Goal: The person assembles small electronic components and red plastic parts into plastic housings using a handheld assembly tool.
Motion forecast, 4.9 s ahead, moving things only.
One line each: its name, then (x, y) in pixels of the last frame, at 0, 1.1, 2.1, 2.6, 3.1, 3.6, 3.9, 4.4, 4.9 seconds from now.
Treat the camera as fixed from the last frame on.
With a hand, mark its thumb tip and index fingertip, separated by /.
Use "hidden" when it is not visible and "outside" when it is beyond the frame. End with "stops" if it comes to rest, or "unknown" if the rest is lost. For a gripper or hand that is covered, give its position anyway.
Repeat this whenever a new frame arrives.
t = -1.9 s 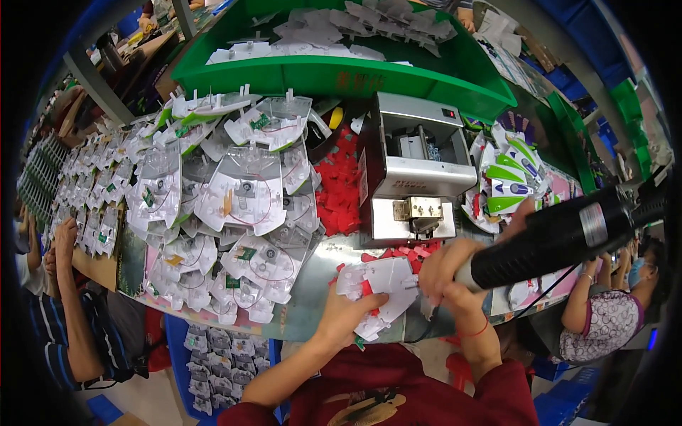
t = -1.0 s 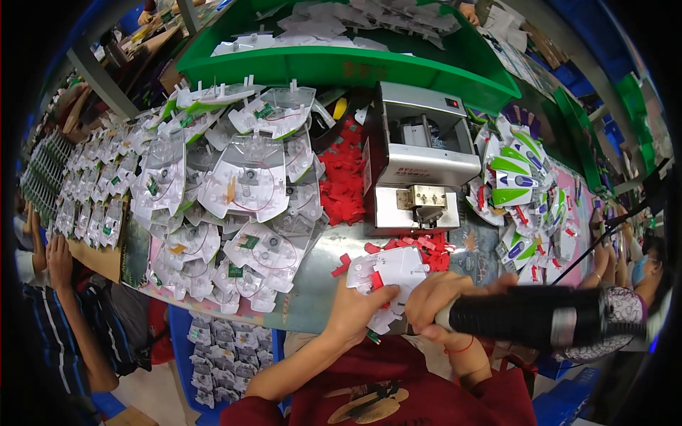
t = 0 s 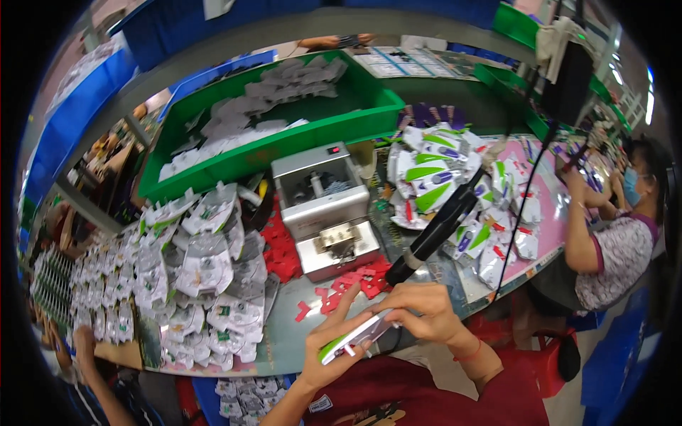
white and green plastic housing: (202, 266) (202, 266) (200, 274) (275, 324) (317, 330) (321, 334) (326, 337) (313, 332) (313, 331)
left hand: (369, 346)/(371, 315) (362, 348)/(364, 319) (259, 333)/(253, 306) (319, 353)/(306, 325) (353, 362)/(345, 337) (358, 367)/(349, 341) (360, 368)/(351, 341) (353, 360)/(341, 336) (342, 364)/(334, 340)
right hand: (384, 318)/(381, 307) (544, 210)/(552, 194) (255, 289)/(236, 283) (342, 331)/(321, 326) (360, 316)/(340, 304) (376, 339)/(361, 334) (376, 338)/(362, 331) (360, 350)/(349, 348) (355, 384)/(344, 380)

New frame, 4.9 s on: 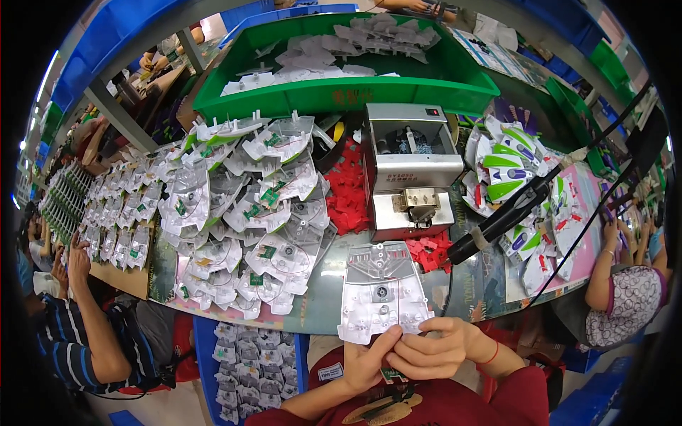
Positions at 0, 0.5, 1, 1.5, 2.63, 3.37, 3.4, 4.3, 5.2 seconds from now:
white and green plastic housing: (383, 293) (316, 280) (323, 279) (327, 278) (349, 289) (333, 315) (332, 317) (373, 345) (393, 355)
small red plastic part: hidden hidden hidden (383, 269) (365, 292) (343, 325) (341, 328) (371, 356) (387, 359)
small red plastic part: hidden hidden hidden hidden hidden hidden hidden (370, 326) (386, 305)
left hand: (392, 333)/(388, 306) (331, 311)/(330, 281) (336, 309)/(332, 279) (342, 311)/(330, 276) (373, 315)/(368, 303) (335, 335)/(325, 320) (329, 337)/(321, 322) (361, 352)/(372, 331) (379, 346)/(389, 333)
right hand: (408, 357)/(399, 352) (444, 281)/(438, 272) (413, 283)/(404, 271) (411, 278)/(393, 268) (390, 321)/(377, 301) (360, 342)/(352, 334) (360, 345)/(352, 338) (386, 320)/(382, 313) (393, 341)/(394, 335)

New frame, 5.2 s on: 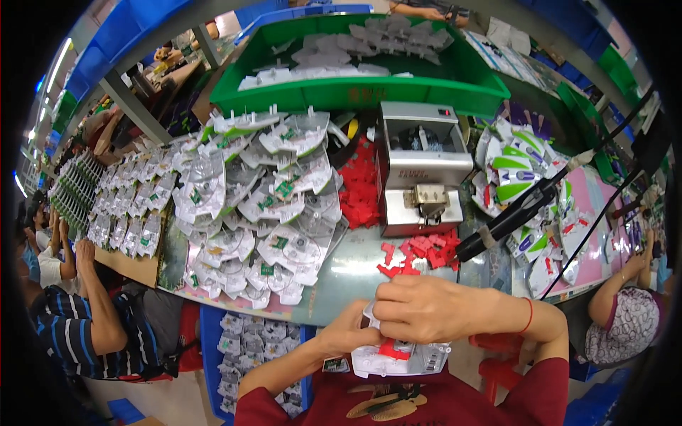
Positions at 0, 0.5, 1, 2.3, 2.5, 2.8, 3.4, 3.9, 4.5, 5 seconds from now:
white and green plastic housing: (399, 346) (408, 300) (413, 280) (420, 300) (423, 301) (418, 294) (429, 300) (430, 298) (425, 305) (416, 299)
small red plastic part: (392, 350) (401, 313) (402, 291) (405, 311) (408, 312) (410, 308) (427, 314) (426, 313) (416, 320) (410, 311)
small red plastic part: (394, 296) (400, 289) (402, 279) (407, 289) (410, 289) (407, 284) (421, 285) (424, 284) (414, 294) (406, 294)
white plastic cover plate: hidden hidden hidden (445, 298) (445, 298) (440, 289) (458, 294) (457, 290) (445, 299) (432, 290)
left hand: (385, 337)/(396, 324) (387, 305)/(396, 285) (392, 296)/(397, 271) (403, 305)/(412, 281) (406, 304)/(416, 281) (404, 300)/(413, 279) (420, 304)/(430, 285) (421, 304)/(431, 287) (411, 313)/(421, 295) (407, 310)/(410, 277)
right hand: (399, 331)/(400, 325) (396, 197)/(387, 190) (375, 75)/(361, 63) (465, 272)/(466, 270) (468, 267)/(465, 267) (474, 279)/(470, 261) (483, 298)/(473, 283) (481, 296)/(473, 284) (456, 321)/(447, 275) (432, 327)/(428, 270)

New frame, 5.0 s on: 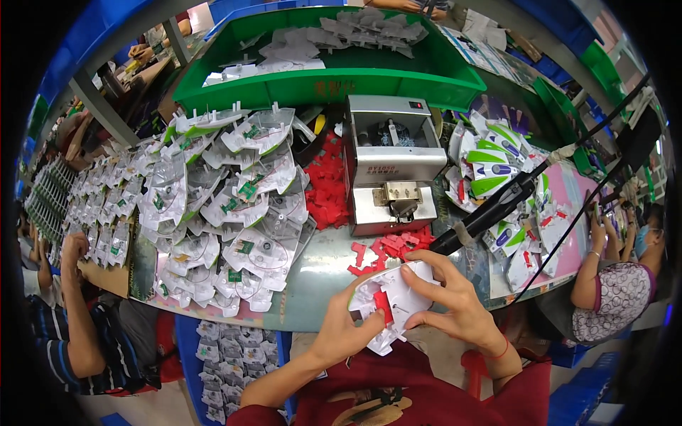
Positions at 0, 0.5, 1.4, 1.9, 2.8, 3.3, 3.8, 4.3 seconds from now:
black electric screwdriver: (485, 215) (485, 215) (524, 184) (497, 185) (507, 265) (510, 291) (487, 158) (494, 229)
white and green plastic housing: (391, 305) (382, 300) (359, 279) (356, 274) (367, 288) (370, 286) (376, 290) (386, 297)
white plastic cover plate: (407, 295) (398, 294) (373, 270) (369, 264) (384, 280) (387, 278) (392, 284) (403, 295)
left hand: (382, 316)/(383, 281) (386, 308)/(383, 284) (365, 288)/(359, 262) (362, 281)/(359, 262) (375, 294)/(375, 274) (377, 294)/(378, 278) (381, 294)/(382, 275) (392, 303)/(393, 280)
right hand: (410, 332)/(402, 275) (461, 278)/(479, 239) (438, 195)/(445, 188) (407, 217)/(416, 199) (414, 308)/(468, 215) (410, 313)/(491, 244) (409, 188)/(415, 188) (410, 278)/(412, 267)

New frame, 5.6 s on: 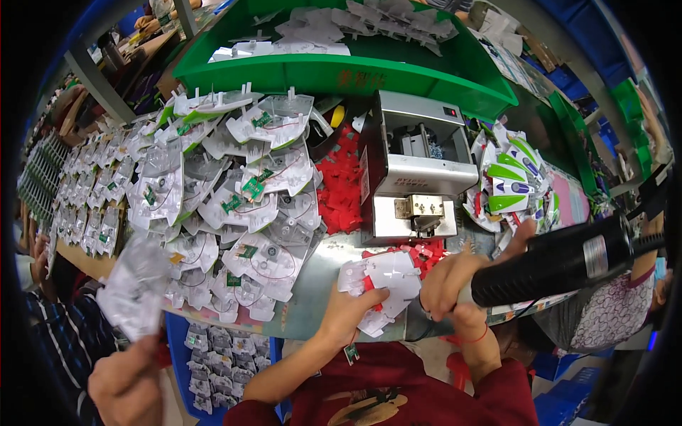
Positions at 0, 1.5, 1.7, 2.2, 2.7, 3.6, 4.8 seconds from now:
black electric screwdriver: (538, 266) (510, 236) stops
white and green plastic housing: (379, 289) (411, 319) (426, 332) (579, 254) hidden hidden hidden
white and green plastic housing: (271, 120) (271, 120) (271, 120) hidden hidden (238, 99) (359, 283)
white plastic cover plate: (394, 280) (423, 319) (439, 331) hidden hidden hidden hidden
left hand: (387, 296)/(386, 272) (412, 334)/(430, 295) (422, 347)/(448, 313) (438, 354)/(454, 306) (420, 339)/(432, 303) (323, 316)/(330, 284) (390, 331)/(380, 312)
right hand: (453, 311)/(500, 245) (501, 280)/(523, 252) (459, 320)/(459, 307) (583, 277)/(578, 269) (589, 262)/(593, 253) (219, 112)/(204, 96) (369, 339)/(385, 319)

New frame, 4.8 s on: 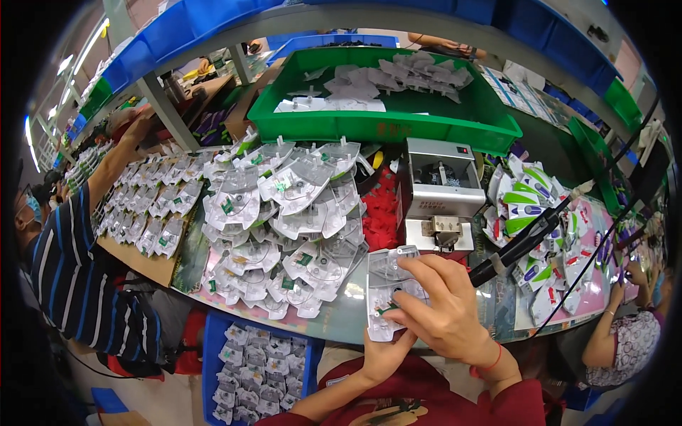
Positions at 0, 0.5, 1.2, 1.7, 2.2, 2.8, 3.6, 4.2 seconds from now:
white and green plastic housing: (393, 294) (395, 296) (397, 303) (384, 305) (362, 295) (391, 300) (389, 306) (390, 310)
small red plastic part: hidden hidden hidden hidden (411, 295) (432, 299) (405, 306) (401, 309)
left hand: (416, 327)/(408, 310) (401, 336)/(400, 316) (408, 335)/(401, 317) (388, 334)/(386, 312) (373, 322)/(366, 296) (395, 330)/(396, 305) (400, 332)/(392, 318) (399, 333)/(395, 320)
right hand: (396, 319)/(409, 301) (402, 374)/(412, 358) (403, 375)/(410, 363) (456, 294)/(450, 281) (417, 303)/(420, 294) (435, 310)/(437, 302) (424, 326)/(415, 315) (418, 336)/(410, 321)

